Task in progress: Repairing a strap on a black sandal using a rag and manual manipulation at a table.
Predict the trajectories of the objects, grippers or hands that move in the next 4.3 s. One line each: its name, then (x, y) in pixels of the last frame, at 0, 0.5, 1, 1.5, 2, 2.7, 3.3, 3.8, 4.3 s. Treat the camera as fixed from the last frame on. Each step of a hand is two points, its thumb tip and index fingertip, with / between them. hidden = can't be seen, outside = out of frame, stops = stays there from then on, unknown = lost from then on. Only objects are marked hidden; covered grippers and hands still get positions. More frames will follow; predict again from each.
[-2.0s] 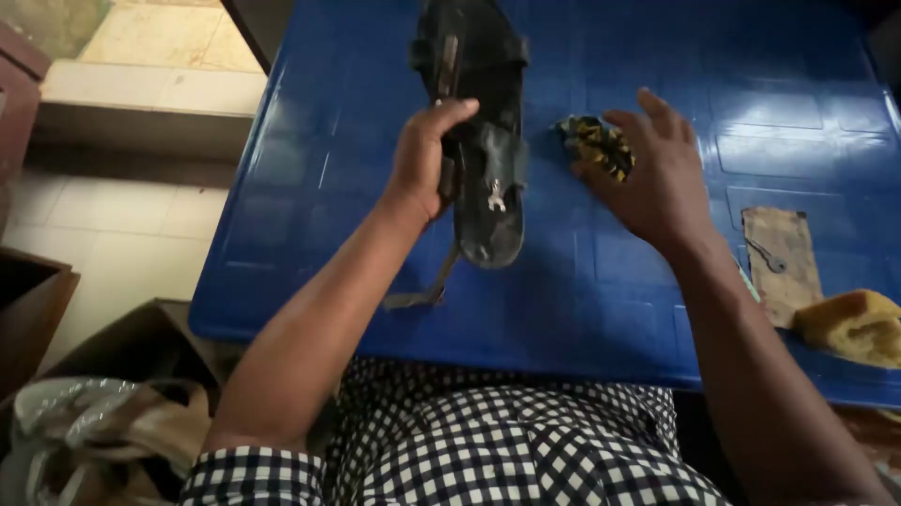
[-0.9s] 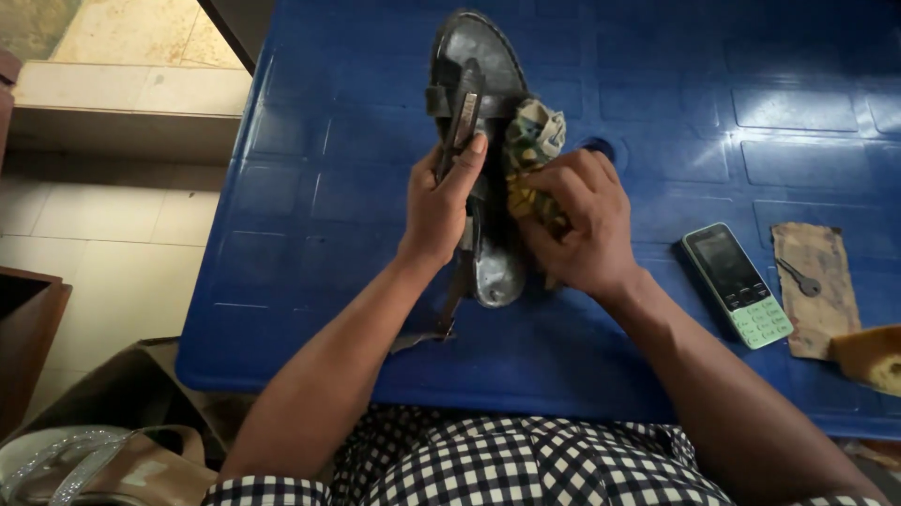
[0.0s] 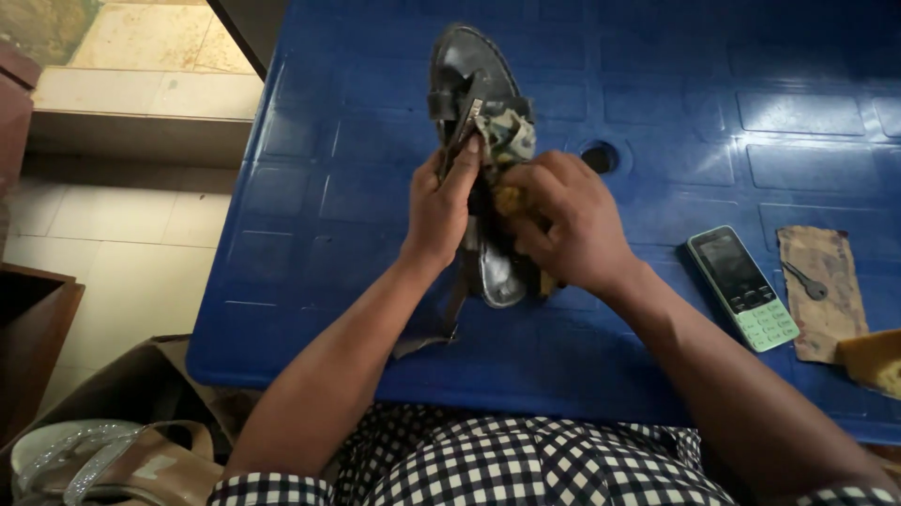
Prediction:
black leather sandal: (483, 162) (493, 164) (525, 177) (527, 176) (536, 191) (578, 255) (575, 249) (511, 178) (496, 175)
yellow patterned rag: (514, 180) (584, 173) (595, 165) (597, 177) (599, 213) (627, 289) (614, 294) (564, 241) (548, 232)
left hand: (472, 142)/(489, 159) (474, 143)/(487, 165) (511, 186)/(522, 184) (521, 189)/(522, 177) (530, 167)/(549, 165) (581, 238)/(591, 229) (579, 230)/(591, 226) (504, 156)/(528, 151) (490, 139)/(508, 136)
right hand: (516, 220)/(504, 188) (589, 146)/(593, 139) (590, 145)/(589, 139) (609, 134)/(589, 132) (633, 185)/(604, 173) (637, 277)/(674, 246) (629, 267)/(671, 222) (532, 170)/(555, 121) (522, 152)/(529, 125)

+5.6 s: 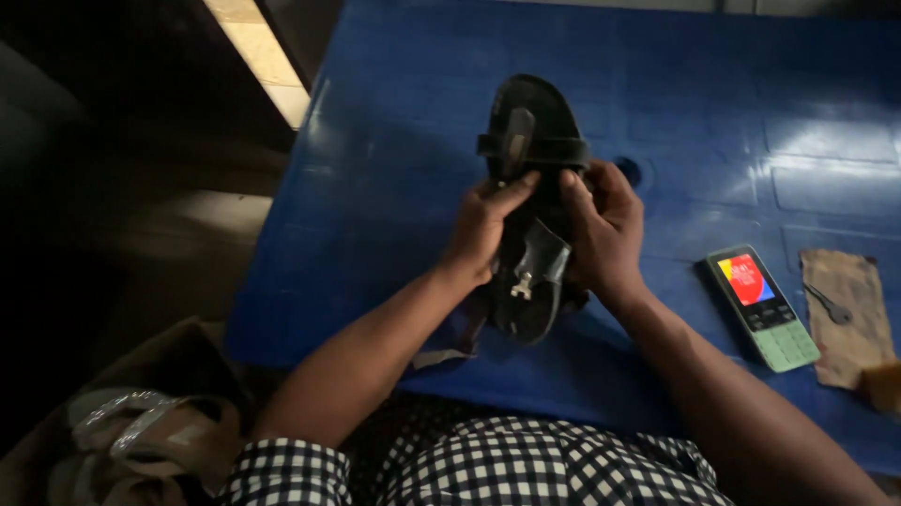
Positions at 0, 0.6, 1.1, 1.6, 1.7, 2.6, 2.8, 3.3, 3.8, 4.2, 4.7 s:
black leather sandal: (538, 208) (540, 210) (538, 207) (536, 205) (536, 205) (536, 203) (537, 204) (538, 204) (526, 210) (522, 202) (510, 195)
yellow patterned rag: (576, 291) (575, 297) (575, 295) (573, 293) (573, 293) (575, 290) (575, 291) (575, 290) (576, 238) (577, 215) (572, 211)
left hand: (528, 175)/(546, 173) (529, 181)/(547, 176) (529, 178)/(553, 174) (528, 176)/(555, 174) (527, 178)/(554, 175) (530, 173)/(555, 174) (528, 177)/(551, 170) (528, 174)/(555, 171) (515, 173)/(549, 173) (518, 163)/(537, 158) (507, 154)/(534, 160)
right hand: (567, 178)/(565, 170) (573, 178)/(569, 171) (575, 175)/(571, 174) (574, 174)/(567, 166) (574, 174)/(569, 166) (577, 172)/(572, 163) (575, 174)/(572, 164) (575, 174)/(572, 164) (596, 155)/(560, 161) (600, 205)/(581, 146) (563, 189)/(573, 141)

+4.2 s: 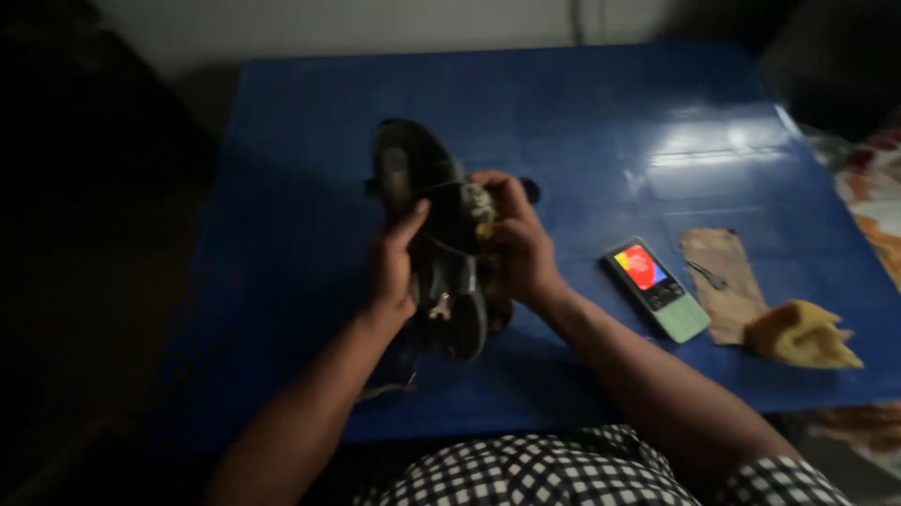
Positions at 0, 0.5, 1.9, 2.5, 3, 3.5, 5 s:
black leather sandal: (438, 236) (427, 232) (435, 235) (421, 226) (463, 250) (434, 234) (458, 251)
yellow patterned rag: (487, 239) (483, 236) (490, 229) (479, 248) (517, 220) (491, 252) (508, 238)
left hand: (424, 203)/(444, 194) (415, 195)/(443, 195) (425, 205)/(442, 195) (395, 190)/(427, 191) (449, 217)/(482, 217) (412, 200)/(445, 199) (439, 214)/(471, 213)
right hand: (504, 226)/(476, 178) (470, 218)/(469, 174) (478, 202)/(475, 166) (461, 230)/(472, 204) (514, 178)/(519, 156) (475, 228)/(484, 203) (503, 204)/(508, 180)

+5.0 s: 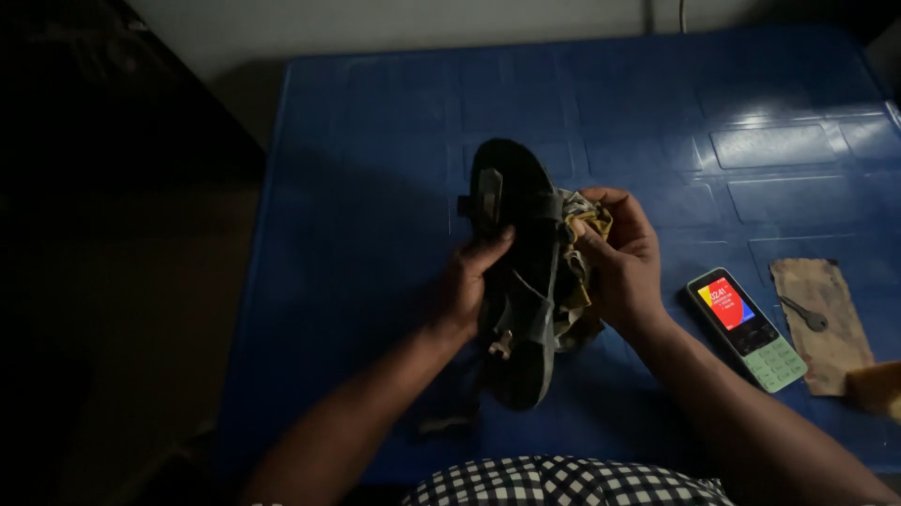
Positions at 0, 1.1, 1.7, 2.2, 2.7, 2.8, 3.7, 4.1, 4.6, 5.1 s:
black leather sandal: (521, 270) (499, 248) (469, 231) (496, 250) (521, 252) (527, 255) (493, 239) (471, 226) (494, 241) (518, 247)
yellow patterned rag: (577, 260) (561, 300) (550, 310) (561, 306) (589, 269) (595, 263) (561, 292) (558, 295) (561, 285) (586, 262)
left hand: (504, 231)/(537, 229) (486, 219)/(516, 225) (450, 201)/(481, 201) (478, 217)/(505, 221) (511, 232)/(525, 230) (519, 234)/(533, 232) (483, 216)/(507, 213) (456, 202)/(486, 204) (478, 214)/(503, 211) (510, 226)/(526, 222)
right hand: (574, 223)/(581, 197) (541, 270)/(545, 247) (530, 292)/(530, 269) (541, 282)/(545, 255) (577, 237)/(603, 206) (584, 227)/(609, 197) (534, 265)/(541, 244) (532, 269)/(534, 248) (541, 253)/(545, 229) (576, 217)/(586, 197)

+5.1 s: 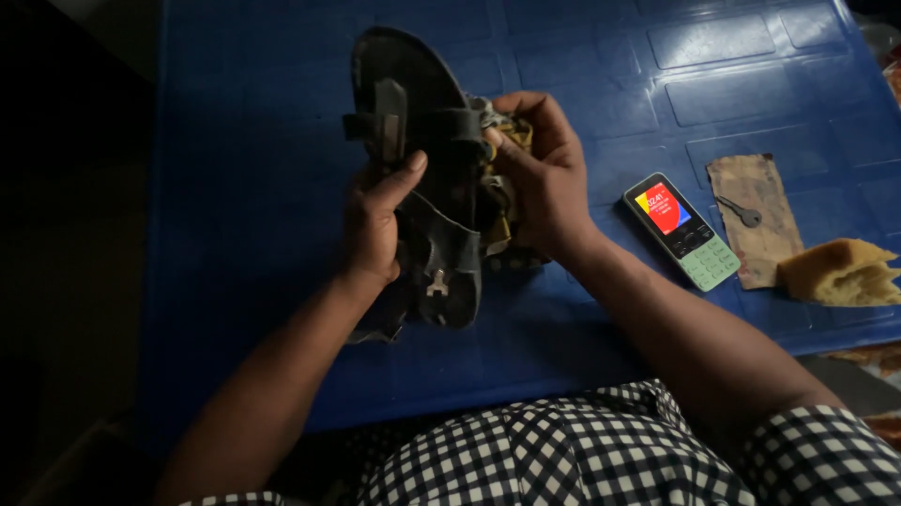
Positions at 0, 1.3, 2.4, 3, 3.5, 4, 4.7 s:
black leather sandal: (429, 174) (426, 170) (442, 155) (451, 137) (442, 144) (402, 162) (442, 181)
yellow patterned rag: (504, 183) (503, 191) (509, 181) (519, 178) (526, 176) (490, 228) (513, 190)
left hand: (416, 151)/(437, 146) (400, 166)/(425, 147) (416, 154)/(438, 135) (430, 140)/(428, 113) (403, 134)/(431, 110) (373, 137)/(413, 128) (422, 159)/(446, 162)

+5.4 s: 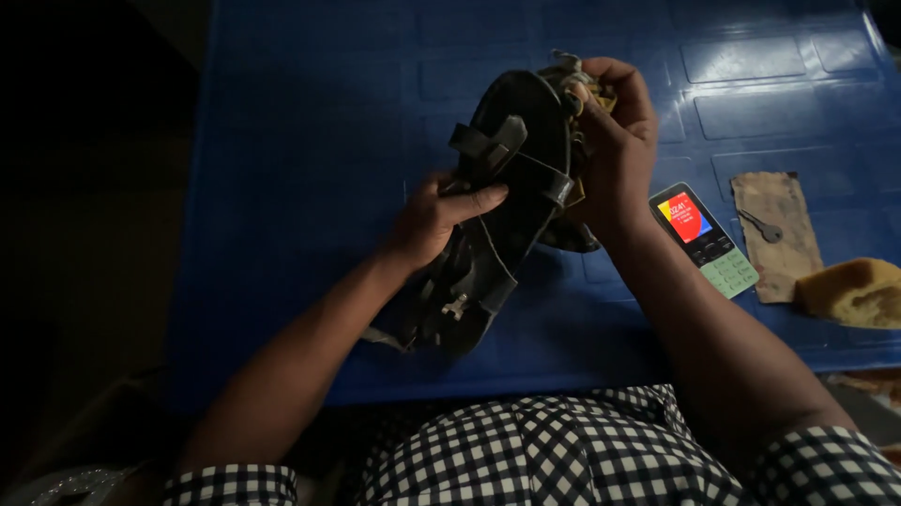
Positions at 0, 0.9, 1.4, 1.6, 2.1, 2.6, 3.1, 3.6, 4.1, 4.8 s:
black leather sandal: (500, 208) (458, 155) (422, 140) (408, 129) (379, 119) (393, 133) (437, 154) (460, 170) (486, 187) (513, 223)
yellow patterned rag: (580, 148) (520, 197) (499, 217) (493, 223) (495, 236) (491, 236) (507, 216) (531, 196) (556, 179) (583, 152)
left hand: (499, 194)/(506, 204) (442, 130)/(475, 131) (401, 107)/(436, 112) (381, 98)/(409, 101) (340, 95)/(359, 77) (371, 109)/(402, 121) (412, 117)/(448, 116) (446, 136)/(483, 129) (480, 166)/(483, 173) (506, 208)/(511, 215)
right hand: (580, 91)/(589, 71) (520, 130)/(510, 120) (480, 172)/(482, 155) (473, 187)/(473, 170) (469, 214)/(472, 199) (469, 213)/(474, 200) (484, 177)/(491, 166) (518, 140)/(532, 127) (556, 108)/(567, 93) (579, 87)/(581, 76)

